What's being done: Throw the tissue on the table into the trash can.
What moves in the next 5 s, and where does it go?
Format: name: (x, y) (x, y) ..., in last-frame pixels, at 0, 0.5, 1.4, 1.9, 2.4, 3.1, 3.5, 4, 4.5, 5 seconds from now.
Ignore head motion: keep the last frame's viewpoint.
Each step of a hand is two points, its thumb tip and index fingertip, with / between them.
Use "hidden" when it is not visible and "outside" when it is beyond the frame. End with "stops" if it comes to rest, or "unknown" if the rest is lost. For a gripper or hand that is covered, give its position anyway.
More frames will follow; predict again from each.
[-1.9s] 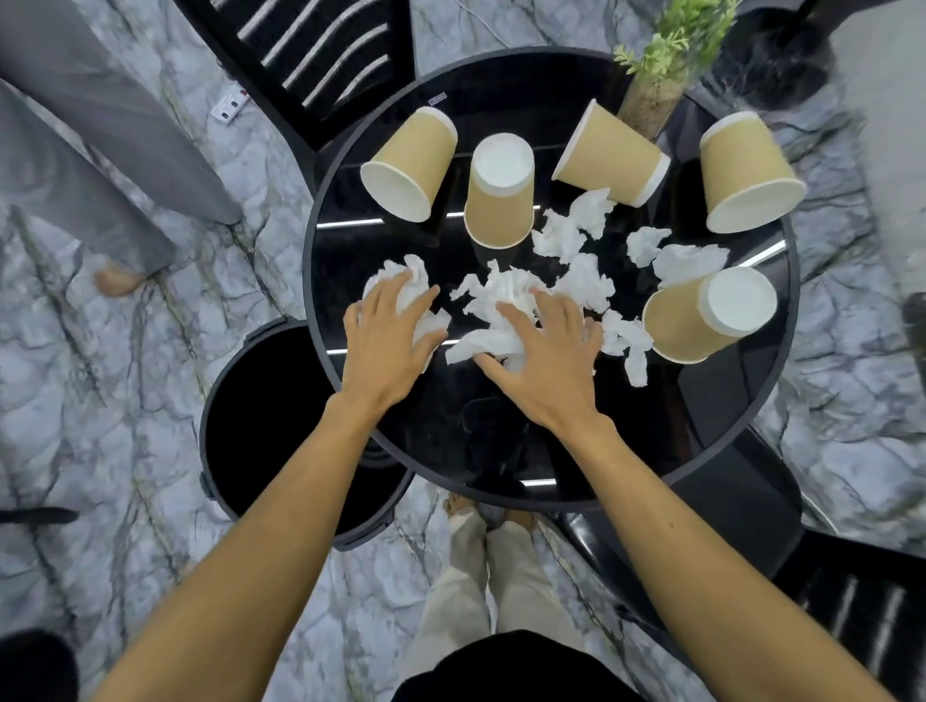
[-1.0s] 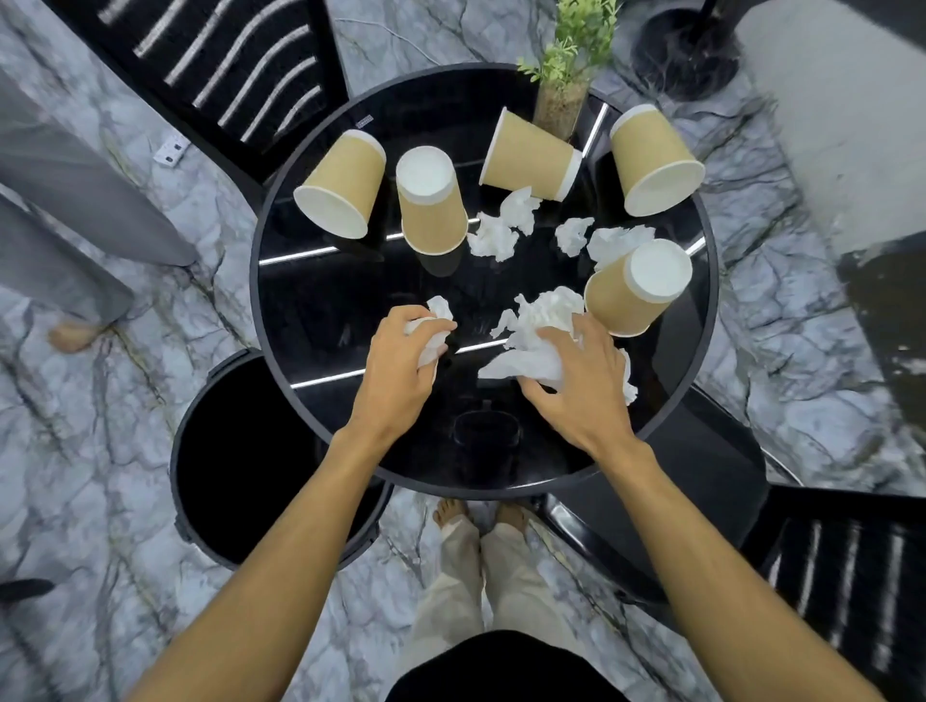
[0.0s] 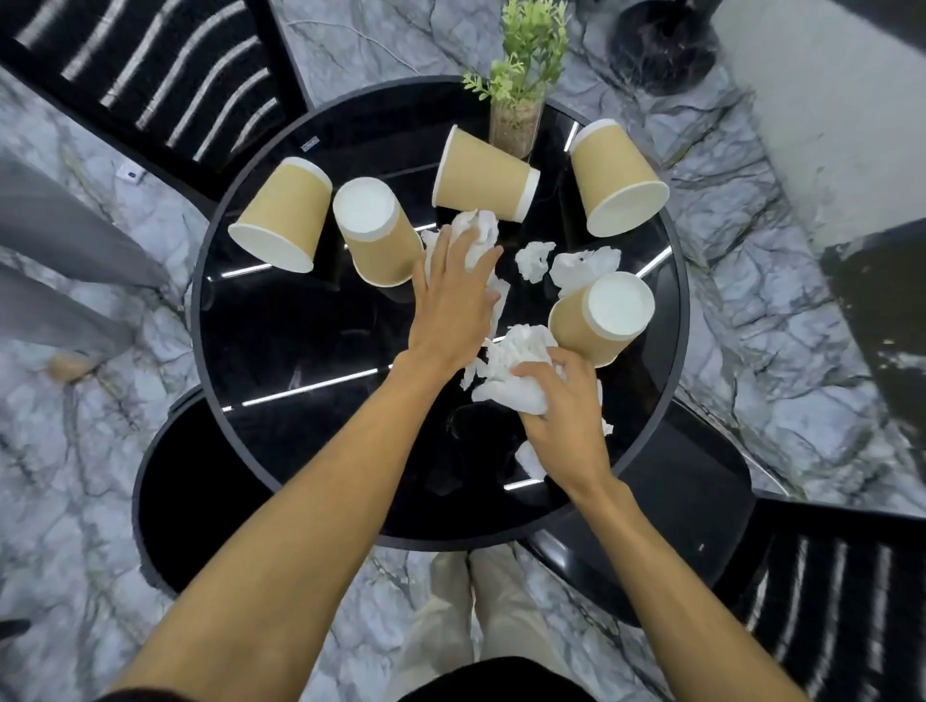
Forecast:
small wad of white tissue: (469, 253) (489, 266) (514, 291) (503, 285) (544, 264) (550, 262) (522, 300) (414, 340) (262, 450) (225, 509)
large bunch of white tissue: (521, 371) (526, 379) (525, 383) (512, 396) (511, 401) (511, 402) (506, 400) (443, 407) (284, 451) (198, 493)
left hand: (486, 289)/(494, 247) (496, 294)/(508, 273) (522, 313)/(521, 307) (512, 307)/(500, 301) (554, 292)/(573, 227) (567, 273)/(561, 228) (526, 288)/(512, 287) (378, 373)/(381, 344) (156, 542)/(163, 542) (114, 594)/(109, 586)
right hand: (522, 399)/(516, 371) (530, 405)/(522, 376) (528, 402)/(524, 386) (515, 417)/(511, 400) (513, 417)/(510, 400) (512, 415)/(509, 401) (512, 417)/(508, 404) (438, 450)/(431, 433) (266, 506)/(251, 497) (158, 547)/(154, 523)

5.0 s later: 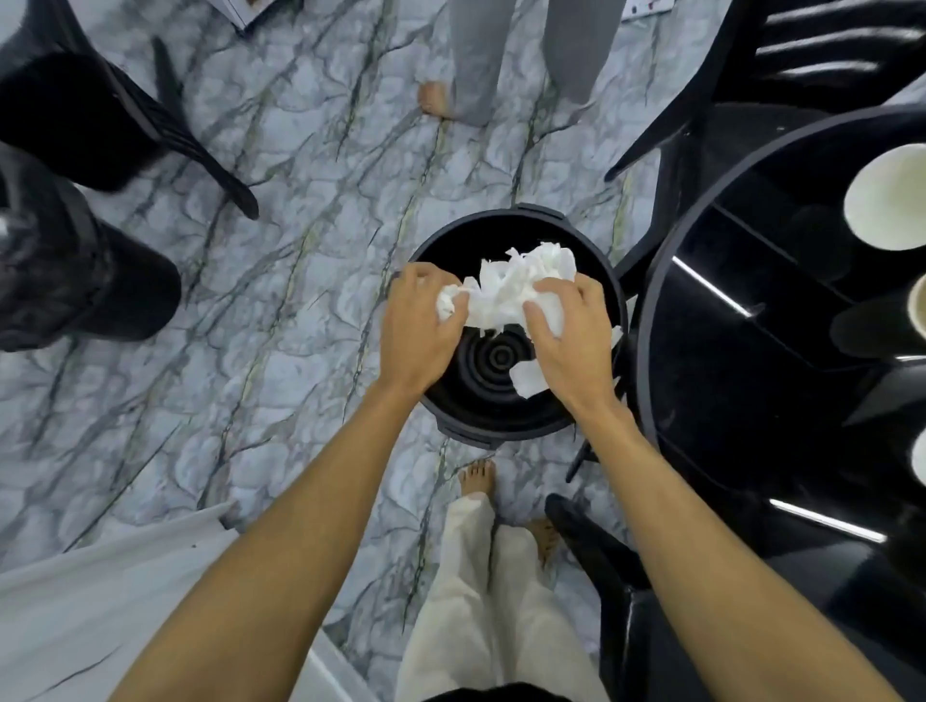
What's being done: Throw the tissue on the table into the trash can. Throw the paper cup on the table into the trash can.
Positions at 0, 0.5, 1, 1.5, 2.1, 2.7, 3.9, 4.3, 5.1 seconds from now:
small wad of white tissue: (451, 302) (466, 355) (477, 355) stops
large bunch of white tissue: (524, 288) (501, 332) (509, 355) stops
brown paper cup: outside outside outside outside outside outside (649, 282) (480, 272) (469, 366)
brown paper cup: outside outside outside outside outside outside (770, 350) (566, 290) (524, 335)
left hand: (464, 295)/(457, 284) (463, 347)/(455, 316) (458, 343)/(461, 321) (606, 330)/(620, 290) outside outside (777, 338)/(799, 249) (506, 273)/(492, 213) (462, 349)/(452, 315)
right hand: (529, 303)/(535, 283) (504, 347)/(509, 327) (490, 354)/(495, 327) (660, 367)/(674, 326) outside outside (875, 383)/outside (564, 274)/(587, 210) (501, 357)/(510, 334)

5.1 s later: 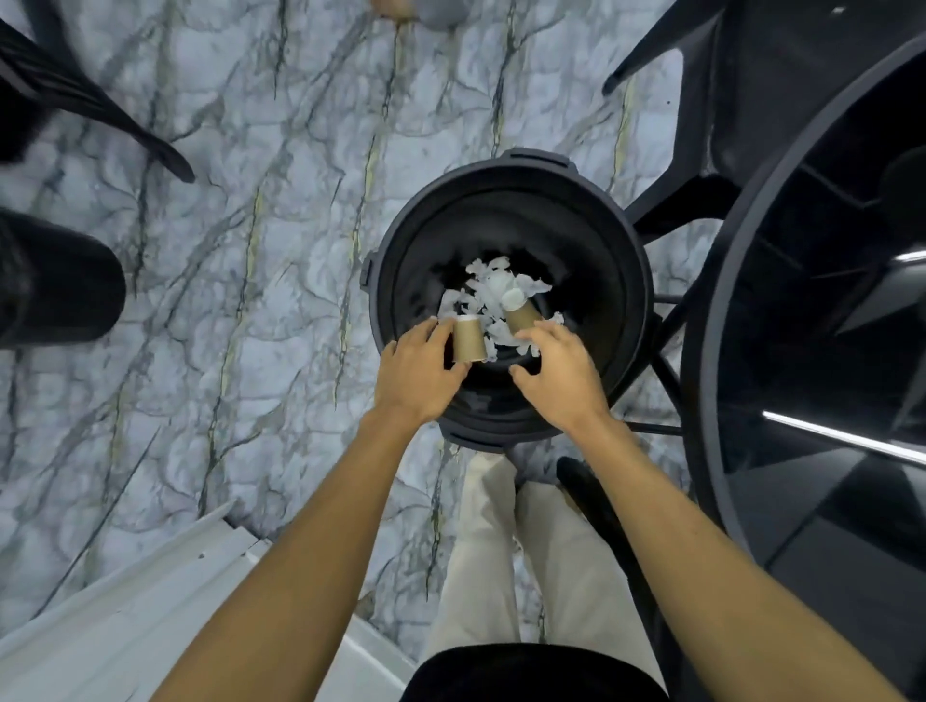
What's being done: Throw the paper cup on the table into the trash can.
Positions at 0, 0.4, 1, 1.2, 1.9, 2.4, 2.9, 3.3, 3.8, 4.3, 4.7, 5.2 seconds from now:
brown paper cup: outside outside outside outside outside outside (810, 171) (543, 202) (463, 251) (481, 337) stops
brown paper cup: outside outside outside outside outside outside (863, 287) (662, 252) (533, 279) (525, 292) stops
left hand: (465, 356)/(447, 312) (463, 329)/(441, 268) (872, 431)/(876, 326) outside outside outside outside (698, 346)/(705, 216) (496, 314)/(463, 245) (455, 362)/(438, 314) (474, 296)/(456, 222) outside
right hand: (513, 363)/(520, 331) (512, 335)/(519, 283) outside outside outside outside outside outside (541, 328)/(552, 264) (512, 385)/(521, 339) (546, 337)/(562, 267) outside

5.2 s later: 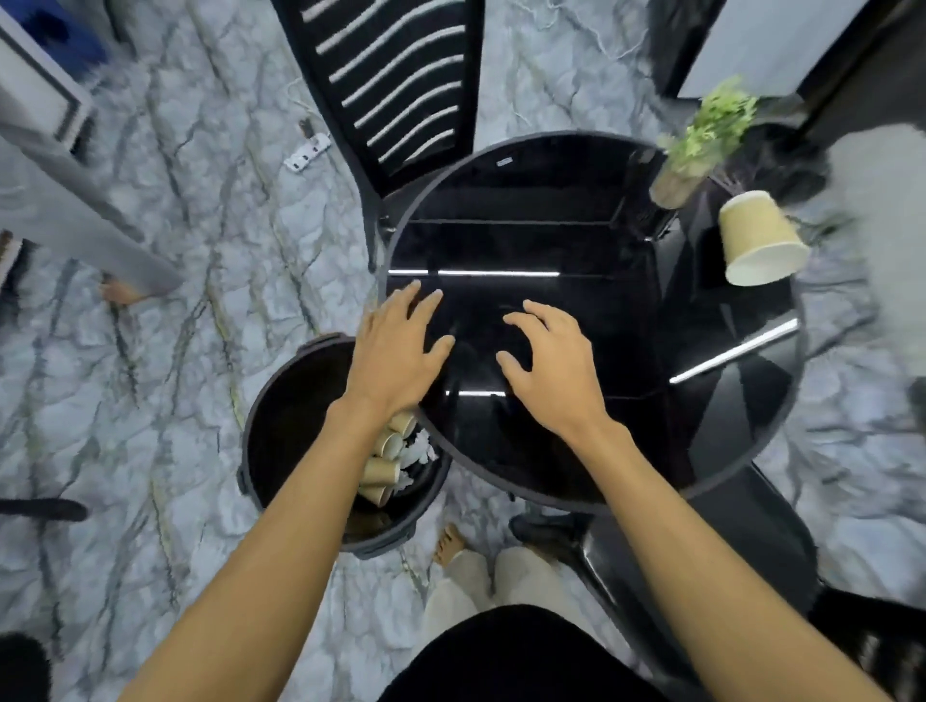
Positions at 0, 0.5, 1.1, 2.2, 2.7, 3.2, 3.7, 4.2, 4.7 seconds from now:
brown paper cup: (761, 239) (761, 239) (744, 238) (693, 284) (546, 305) (371, 365) (382, 442) stops
left hand: (448, 333)/(434, 286) (619, 309)/(614, 263) (655, 255)/(654, 222) (634, 270)/(634, 242) (491, 322)/(482, 288) (286, 406)/(269, 378) (321, 478)/(309, 464) (283, 464)/(269, 445) (381, 340)/(367, 309)
right hand: (502, 353)/(509, 316) (678, 343)/(693, 314) (734, 244)/(745, 221) (712, 278)/(729, 243) (562, 323)/(566, 278) (332, 391)/(322, 350) (382, 489)/(378, 466) (312, 443)/(308, 424) (427, 350)/(425, 315)

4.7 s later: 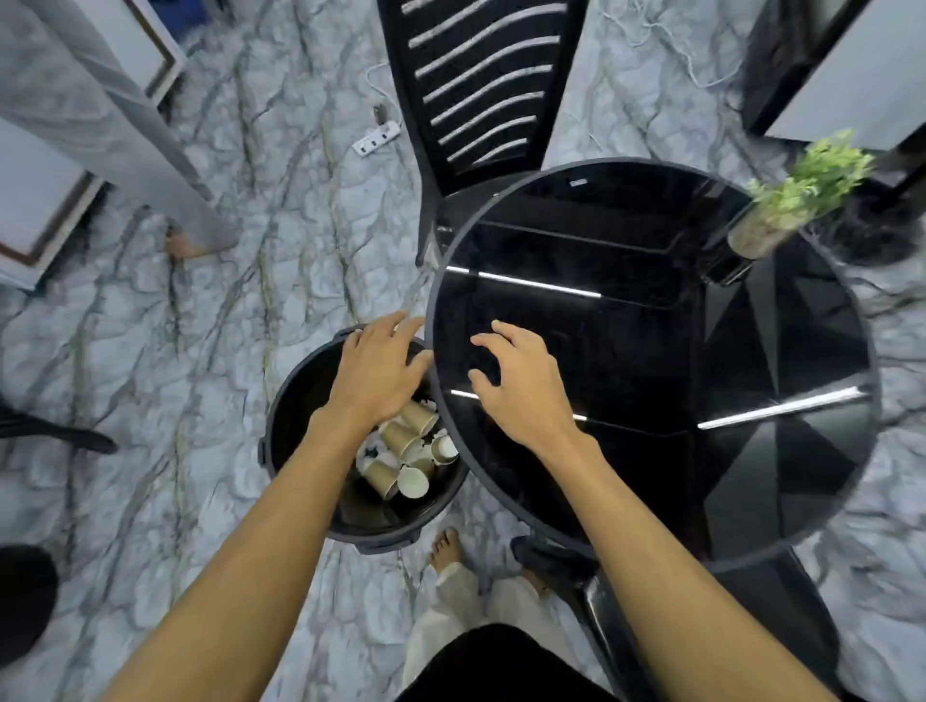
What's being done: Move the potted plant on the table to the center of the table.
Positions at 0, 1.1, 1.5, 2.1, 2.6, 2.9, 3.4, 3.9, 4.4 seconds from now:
small green potted plant: (781, 211) (781, 211) (784, 206) (780, 210) (732, 256) (696, 281) (670, 294) stops
left hand: (426, 349)/(417, 314) (658, 254)/(657, 223) (653, 257)/(655, 228) (653, 256)/(654, 229) (624, 291)/(625, 259) (593, 328)/(592, 294) (579, 337)/(579, 303) stops
right hand: (472, 369)/(475, 332) (775, 247)/(821, 228) (769, 217)/(821, 209) (764, 220)/(813, 207) (715, 277)/(771, 250) (678, 307)/(738, 278) (653, 317)/(706, 294) (646, 316)/(700, 294) (645, 318)/(696, 297)

